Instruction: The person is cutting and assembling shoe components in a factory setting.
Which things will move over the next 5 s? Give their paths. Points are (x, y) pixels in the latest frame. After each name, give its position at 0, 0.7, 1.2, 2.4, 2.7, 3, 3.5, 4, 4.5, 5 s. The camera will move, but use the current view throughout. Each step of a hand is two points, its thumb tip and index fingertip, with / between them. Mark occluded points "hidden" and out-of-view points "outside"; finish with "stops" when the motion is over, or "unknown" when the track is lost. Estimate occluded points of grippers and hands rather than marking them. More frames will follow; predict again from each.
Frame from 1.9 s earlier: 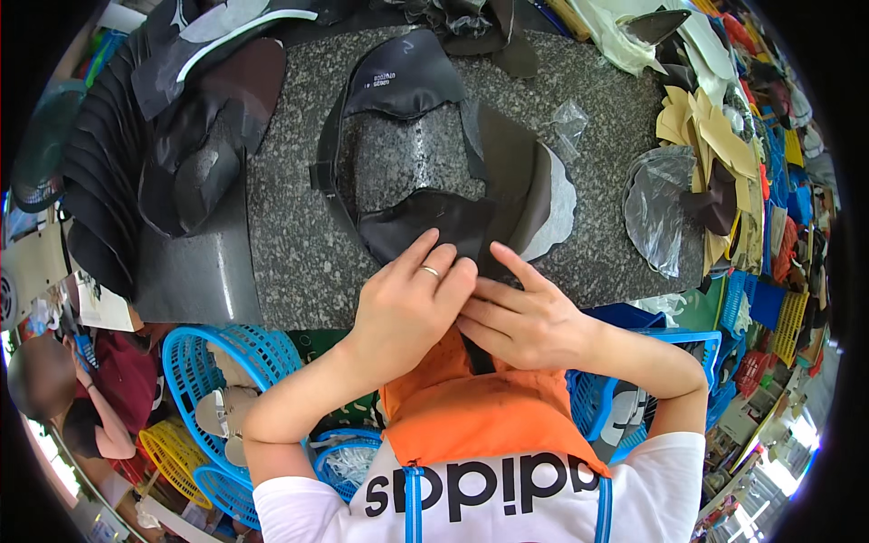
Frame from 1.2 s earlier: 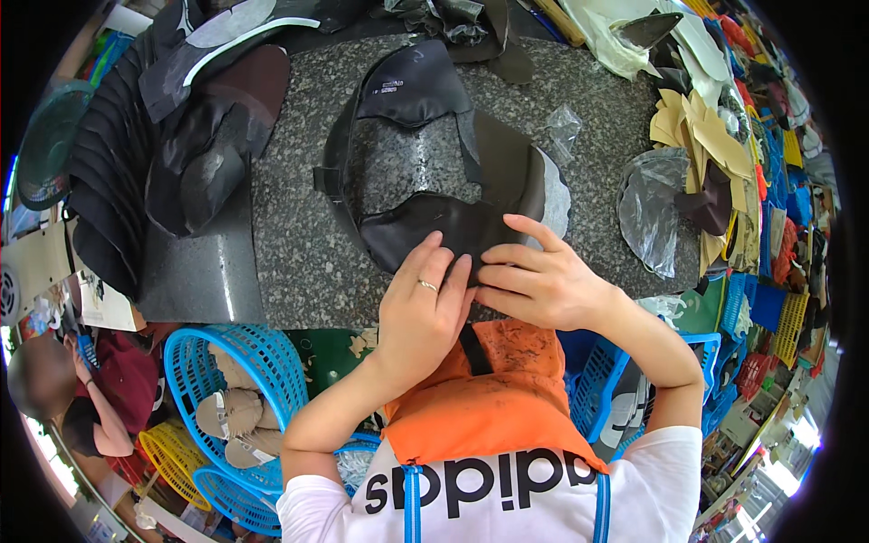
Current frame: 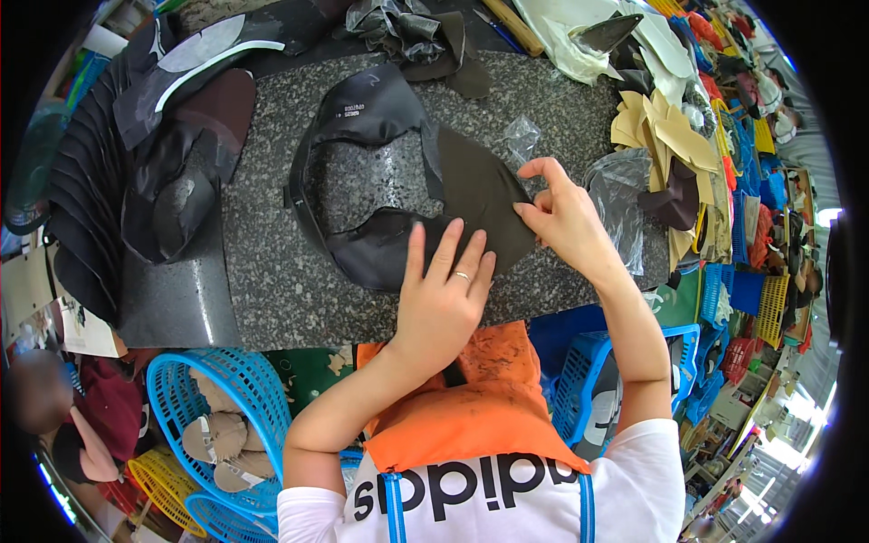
black and brown shoe upper: (414, 183) (407, 189) (407, 189) (407, 189) (407, 189) (407, 189) (370, 239) (371, 223) (303, 188) (303, 188)
bundle of dark scraps and plastic film: (418, 38) (418, 38) (418, 38) (418, 38) (418, 38) (418, 38) (418, 38) outside (476, 89) (345, 116)
left hand: (479, 287)/(484, 256) (461, 327)/(463, 314) (460, 325)/(458, 314) (459, 331)/(457, 327) (463, 330)/(464, 321) (378, 254)/(368, 219) (282, 229)/(282, 176) (270, 217)/(283, 160) (370, 97)/(413, 5) (364, 137)/(348, 117)
right hand: (521, 207)/(526, 175) (523, 289)/(517, 224) (488, 215)/(489, 154) (478, 227)/(451, 182) (469, 185)/(460, 127) (538, 151)/(535, 139) (452, 88)/(461, 25) outside (503, 29)/(448, 33) (472, 245)/(452, 215)

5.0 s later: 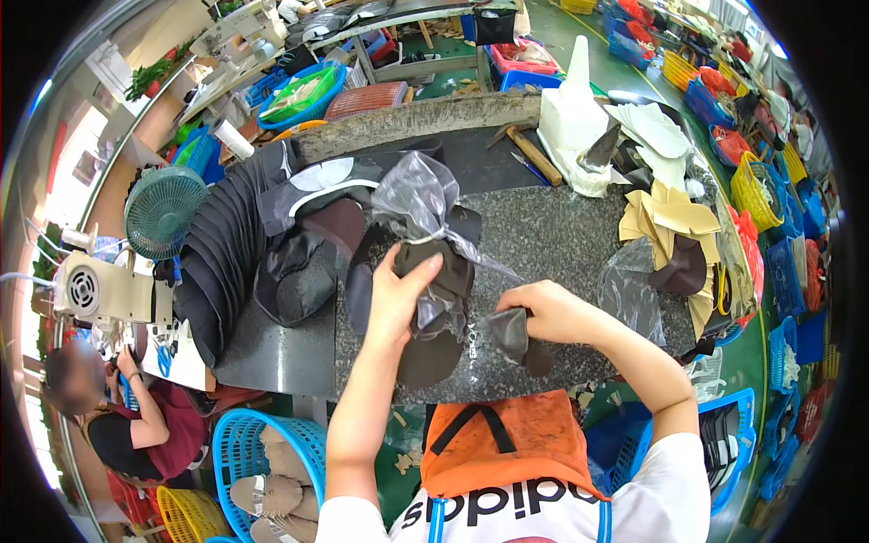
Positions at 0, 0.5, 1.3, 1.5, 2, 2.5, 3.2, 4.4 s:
black and brown shoe upper: (407, 315) (407, 315) (407, 315) (407, 315) (407, 315) (407, 315) (407, 315) (414, 295)
bundle of dark scraps and plastic film: (428, 244) (434, 278) (474, 286) (469, 280) (455, 287) (728, 342) hidden hidden
left hand: (440, 259)/(430, 246) (445, 304)/(446, 281) (479, 325)/(474, 292) (465, 315)/(452, 273) (456, 317)/(444, 284) (520, 373)/(524, 326) (547, 359)/(556, 337) (381, 246)/(360, 215)
right hand: (518, 336)/(503, 315) (491, 302)/(458, 262) (501, 313)/(497, 303) (497, 323)/(496, 315) (524, 299)/(527, 257) (744, 346)/(742, 334) (654, 319)/(651, 317) (680, 396)/(688, 387)

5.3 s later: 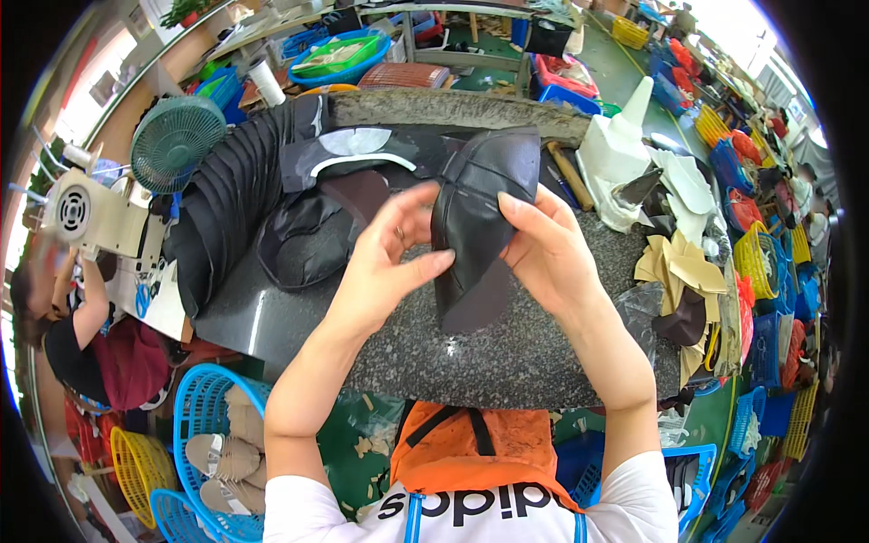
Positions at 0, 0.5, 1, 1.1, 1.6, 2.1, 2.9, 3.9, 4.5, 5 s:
black and brown shoe upper: (482, 224) (492, 218) (486, 234) (487, 254) (475, 266) (474, 283) (481, 288) (484, 278) (485, 289) (480, 287)
dark tapered glue brush: (638, 187) (638, 187) (638, 187) (638, 187) (636, 192) (651, 205) (659, 198) (462, 330) (522, 293) (527, 291)
left hand: (447, 257)/(432, 182) (498, 267)/(501, 231) (403, 213)/(433, 195) (395, 229)/(397, 215) (419, 311)/(442, 291) (437, 328)/(446, 312) (457, 311)/(459, 305) (459, 295)/(462, 292) (459, 302)/(461, 298) (464, 343)/(468, 320)
right hand: (508, 195)/(489, 180) (510, 246)/(500, 209) (508, 240)/(501, 221) (573, 209)/(570, 200) (632, 185)/(636, 199) (652, 217)/(650, 213) (651, 206)/(662, 208) (466, 326)/(456, 318) (527, 295)/(522, 288) (550, 292)/(521, 283)

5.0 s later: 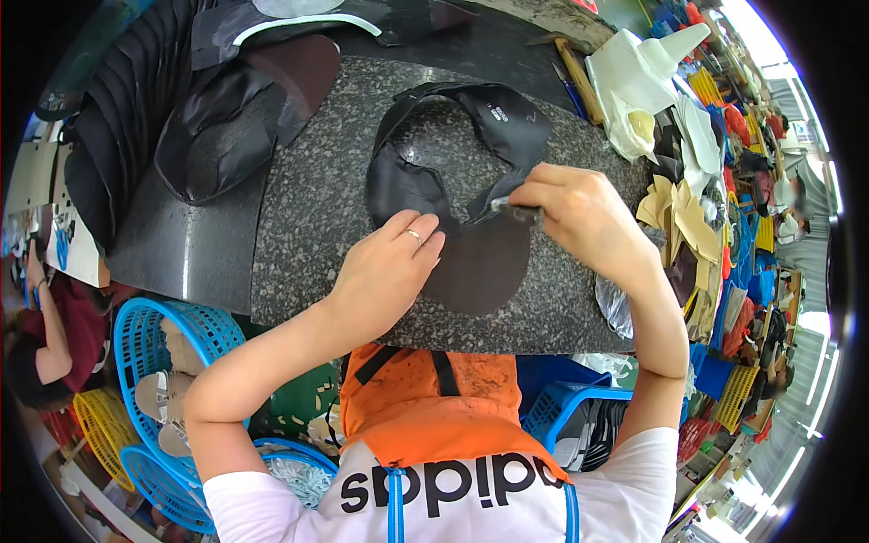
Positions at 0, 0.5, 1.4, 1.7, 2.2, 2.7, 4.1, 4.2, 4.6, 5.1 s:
black and brown shoe upper: (458, 197) (459, 195) (460, 195) (458, 191) (458, 192) (454, 191) (505, 228) (487, 239) (515, 237) (563, 231)
dark tapered glue brush: (519, 210) (517, 218) (515, 218) (520, 212) (670, 127) (651, 121) (682, 137) stops
left hand: (430, 266)/(438, 238) (433, 231)/(453, 223) (430, 231)/(440, 222) (436, 242)/(452, 227) (362, 203)/(335, 213) (395, 75)/(394, 87) (475, 318)/(478, 271) (476, 343)/(474, 302) (478, 365)/(480, 347) (543, 343)/(550, 314)
right hand: (550, 219)/(517, 202) (529, 230)/(516, 207) (530, 228)/(518, 212) (539, 220)/(525, 203) (671, 122)/(672, 129) (650, 118)/(651, 126) (576, 234)/(560, 196) (571, 256)/(550, 212) (582, 282)/(569, 240) (556, 342)/(561, 269)

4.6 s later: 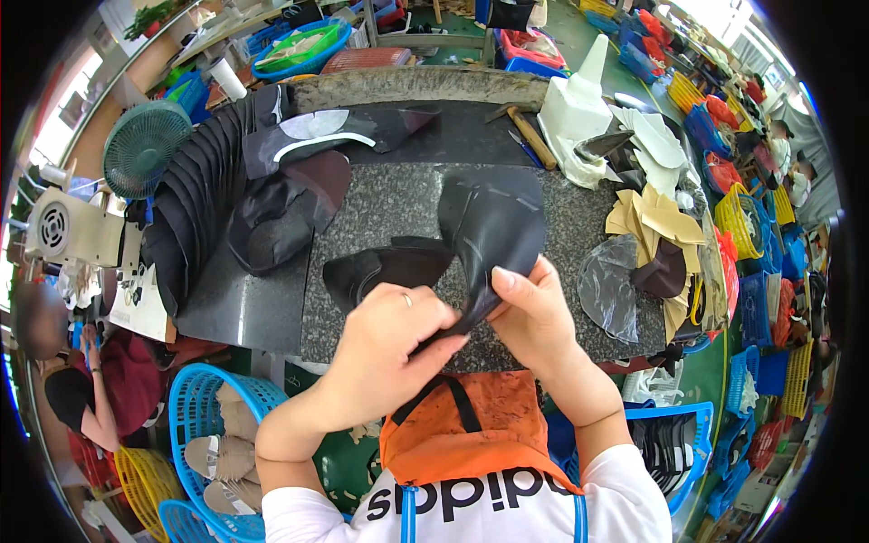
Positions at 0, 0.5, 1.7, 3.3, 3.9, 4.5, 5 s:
black and brown shoe upper: (464, 258) (492, 243) (467, 280) (510, 301) (446, 158) (443, 207) (397, 280)
left hand: (455, 351)/(446, 330) (489, 318)/(489, 296) (354, 223)/(391, 196) (496, 330)/(483, 326) (385, 165)/(388, 112) (413, 327)/(436, 295) (443, 314)/(442, 294)
right hand: (503, 267)/(491, 245) (483, 304)/(480, 260) (522, 251)/(504, 273) (536, 321)/(520, 263) (416, 62)/(418, 25) (471, 327)/(466, 318) (452, 298)/(453, 293)

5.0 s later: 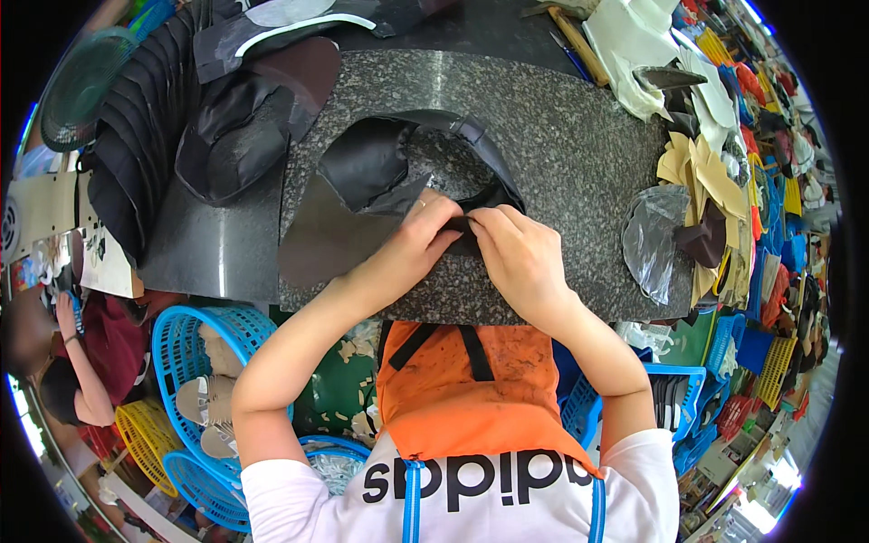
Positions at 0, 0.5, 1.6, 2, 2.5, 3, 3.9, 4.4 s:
black and brown shoe upper: (401, 197) (399, 193) (405, 218) (401, 223) (411, 213) stops
blue-handled thread snips: (572, 57) (572, 57) (572, 57) (572, 57) (572, 57) (596, 27) (400, 261) (420, 250)
left hand: (460, 245)/(461, 220) (434, 247)/(440, 234) (381, 277)/(409, 249) (385, 287)/(410, 233) (370, 248)/(380, 216) (366, 242)/(357, 214) (347, 219)/(347, 213) (363, 242)/(369, 222)
right hand: (475, 227)/(477, 221) (468, 254)/(467, 238) (458, 315)/(450, 287) (451, 320)/(451, 244) (570, 63)/(568, 61) (599, 30)/(595, 29) (403, 226)/(376, 274) (423, 213)/(399, 267)

